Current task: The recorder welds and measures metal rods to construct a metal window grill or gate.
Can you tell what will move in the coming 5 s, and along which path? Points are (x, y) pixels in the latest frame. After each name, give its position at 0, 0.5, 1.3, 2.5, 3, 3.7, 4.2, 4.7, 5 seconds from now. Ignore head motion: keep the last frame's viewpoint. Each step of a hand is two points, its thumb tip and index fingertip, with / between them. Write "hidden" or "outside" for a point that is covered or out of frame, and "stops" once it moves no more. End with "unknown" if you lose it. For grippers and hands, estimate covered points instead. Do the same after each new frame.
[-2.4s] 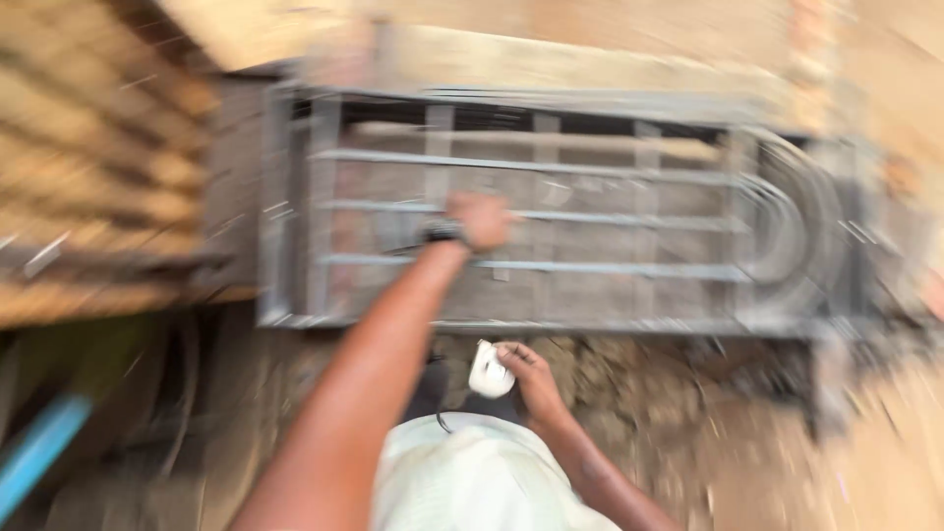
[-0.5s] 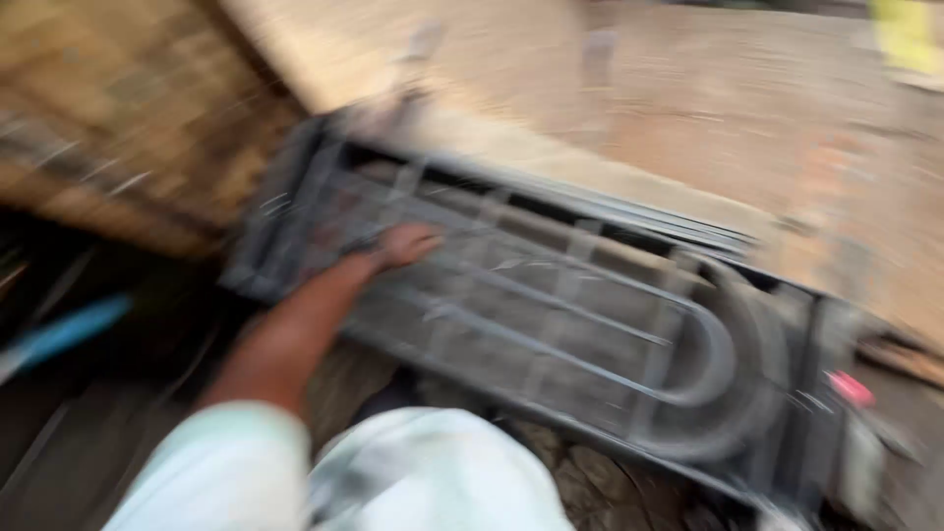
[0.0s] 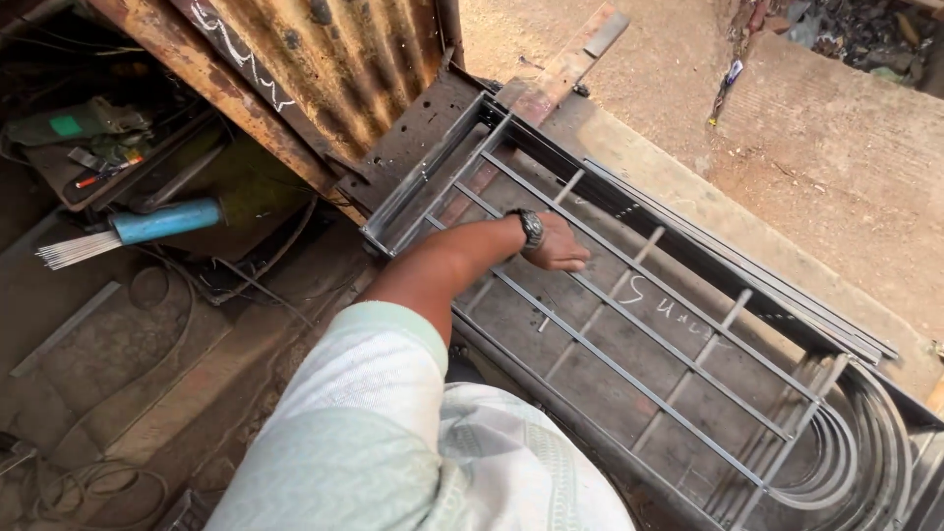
blue and black welding electrode holder: hidden hidden (550, 291) (520, 286) (513, 286) stops
left hand: (579, 269)/(573, 259) (606, 272)/(590, 257) (590, 212)/(587, 167) (585, 214)/(579, 173) (586, 218)/(579, 175) stops

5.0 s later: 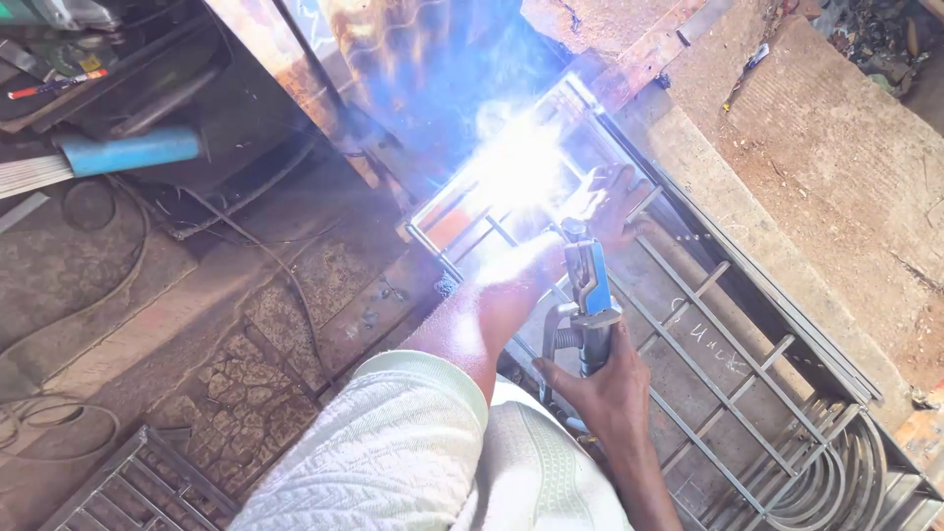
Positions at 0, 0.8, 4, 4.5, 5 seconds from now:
white tape measure: hidden hidden (697, 520) outside outside
blue and black welding electrode holder: (593, 302) (587, 307) outside outside outside
right hand: (536, 366)/(590, 326) (533, 369)/(587, 324) outside outside outside

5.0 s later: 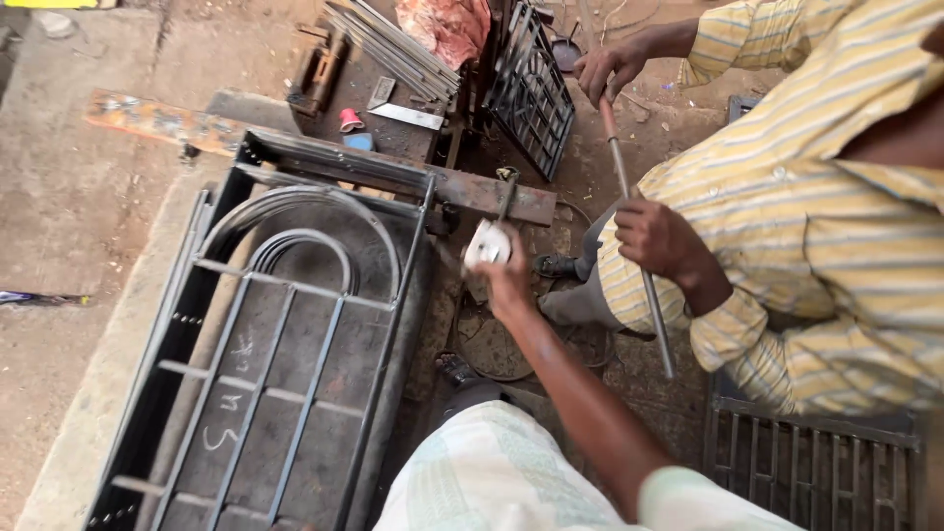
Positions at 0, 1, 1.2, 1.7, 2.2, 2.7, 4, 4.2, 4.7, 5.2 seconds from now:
white tape measure: (487, 246) (545, 416) (549, 376) (549, 364) (505, 371) (507, 366) (458, 337) stops
left hand: (331, 508)/(319, 501) (263, 521)/(236, 504) (310, 470)/(266, 463) (303, 419)/(298, 425) (301, 418)/(295, 420) (302, 419)/(299, 421) (204, 411)/(199, 406) (202, 408)/(201, 407) stops
right hand: (479, 264)/(493, 225) (531, 426)/(525, 402) (531, 383)/(536, 360) (531, 373)/(536, 351) (491, 381)/(498, 360) (493, 376)/(501, 355) (447, 352)/(456, 332) (445, 351)/(456, 331) (451, 350)/(459, 332) (444, 354)/(455, 337)

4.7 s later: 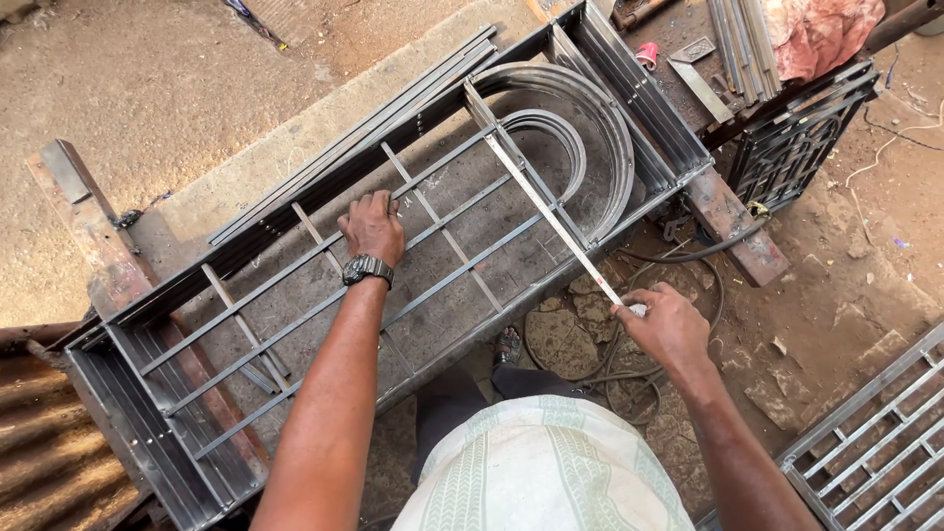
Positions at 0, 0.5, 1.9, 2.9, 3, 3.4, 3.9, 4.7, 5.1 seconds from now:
white tape measure: (634, 310) (632, 308) (647, 290) (700, 196) stops
blue and black welding electrode holder: (760, 212) (760, 212) (760, 212) (758, 222) (758, 222) (757, 225) (856, 222) (658, 238) (601, 215)
left hand: (393, 203)/(391, 204) (394, 201)/(389, 201) (393, 209)/(391, 204) (388, 208)/(383, 202) (385, 209)/(381, 204) (387, 212)/(382, 209) (392, 201)/(381, 192) (403, 183)/(396, 193) (402, 183)/(395, 196)
right hand: (615, 313)/(626, 304) (612, 312)/(625, 306) (628, 287)/(634, 269) (740, 177)/(747, 178) (773, 178)/(782, 190) (749, 209)/(739, 221) (808, 257)/(821, 253) (632, 289)/(652, 246) (561, 271)/(600, 226)

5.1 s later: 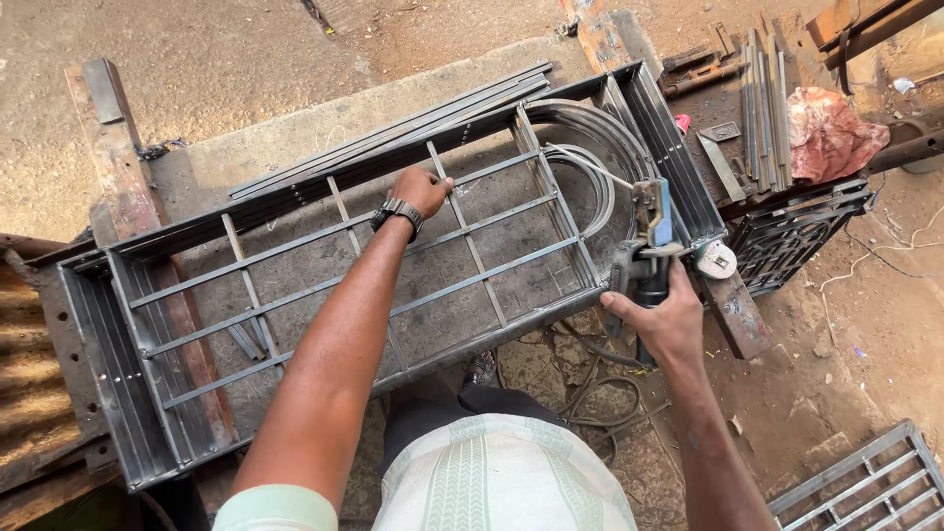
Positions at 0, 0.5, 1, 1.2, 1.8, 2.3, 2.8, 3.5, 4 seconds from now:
blue and black welding electrode holder: (652, 254) (630, 237) (635, 242) (635, 242) (637, 241) (668, 255) (690, 335) (698, 357) (697, 359)
left hand: (452, 183)/(441, 194) (451, 183)/(441, 194) (454, 183)/(443, 198) (452, 185)/(442, 196) (455, 186)/(442, 197) (452, 183)/(438, 193) (449, 186)/(436, 199) (487, 281)/(477, 277) (487, 284)/(480, 283)
right hand: (606, 297)/(644, 265) (584, 289)/(634, 244) (586, 293)/(632, 244) (591, 291)/(639, 247) (593, 289)/(635, 248) (622, 296)/(651, 268) (641, 376)/(678, 342) (648, 409)/(691, 364) (651, 408)/(688, 364)

